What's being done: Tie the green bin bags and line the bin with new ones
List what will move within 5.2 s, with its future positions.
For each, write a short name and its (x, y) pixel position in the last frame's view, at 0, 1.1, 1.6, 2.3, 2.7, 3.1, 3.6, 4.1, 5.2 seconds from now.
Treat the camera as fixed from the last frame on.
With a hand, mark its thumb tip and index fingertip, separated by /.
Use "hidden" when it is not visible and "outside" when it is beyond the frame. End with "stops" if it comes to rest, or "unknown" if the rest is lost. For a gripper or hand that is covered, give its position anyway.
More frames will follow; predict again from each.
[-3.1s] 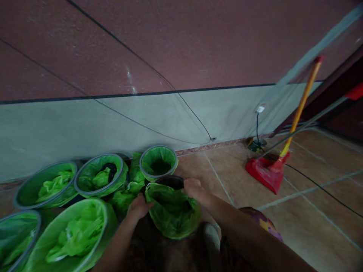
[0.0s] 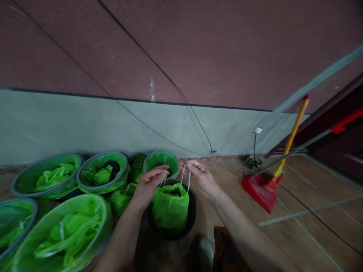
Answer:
green bin bag with white drawstrings: (170, 209) (176, 214) (175, 215) (172, 211) (175, 212) (176, 209) (173, 207) (171, 207) (175, 211)
left hand: (167, 173)/(169, 174) (172, 186)/(174, 191) (182, 191)/(180, 200) (173, 190)/(176, 190) (171, 188)/(178, 184) (172, 183)/(177, 182) (169, 181)/(171, 180) (164, 180)/(162, 190) (175, 183)/(174, 186)
right hand: (187, 164)/(186, 168) (183, 167)/(184, 171) (175, 168)/(173, 170) (177, 197)/(182, 202) (175, 186)/(170, 188) (174, 186)/(173, 187) (182, 173)/(181, 178) (185, 177)/(188, 187) (174, 176)/(176, 186)

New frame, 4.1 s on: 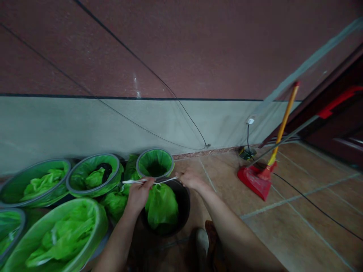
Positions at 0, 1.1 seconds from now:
left hand: (153, 179)/(151, 189) (164, 181)/(164, 184)
right hand: (176, 174)/(179, 183) (163, 174)/(165, 184)

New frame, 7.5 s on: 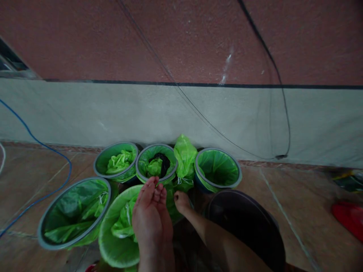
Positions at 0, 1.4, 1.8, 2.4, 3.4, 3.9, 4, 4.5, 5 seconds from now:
empty green bin bag: (172, 202) (233, 179) (267, 200) outside hidden outside outside outside outside
left hand: (152, 185)/(152, 179) (236, 196)/(231, 192) (223, 201)/(218, 199) (316, 252)/(275, 214) unknown
right hand: (174, 198)/(172, 200) (270, 222)/(268, 181) unknown

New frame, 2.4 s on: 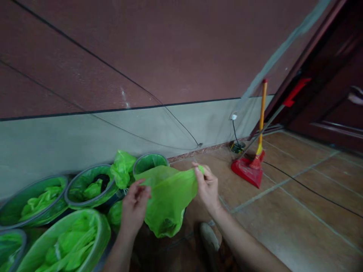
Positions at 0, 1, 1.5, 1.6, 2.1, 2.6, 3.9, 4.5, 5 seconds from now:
empty green bin bag: (167, 196) (176, 227) (172, 223) (168, 217) (169, 196) (173, 215) (192, 185) (192, 190) (187, 190)
left hand: (149, 189)/(144, 181) (157, 220)/(177, 214) (157, 206)/(169, 197) (150, 196)/(155, 186) (139, 181)/(136, 178) (170, 192)/(173, 183) (159, 183)/(159, 182) (154, 182)/(152, 172) (147, 185)/(142, 179)
right hand: (197, 169)/(191, 165) (187, 178)/(185, 172) (187, 173)/(189, 175) unknown

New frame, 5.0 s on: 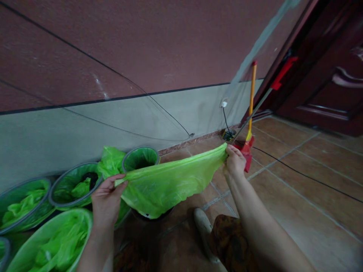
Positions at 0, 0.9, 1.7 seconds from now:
empty green bin bag: (172, 182) (180, 175) (171, 184)
left hand: (129, 181)/(124, 176) (156, 185)/(156, 182) (166, 185)/(167, 184)
right hand: (225, 147)/(227, 147) (157, 182)/(156, 180) (169, 172)/(167, 172)

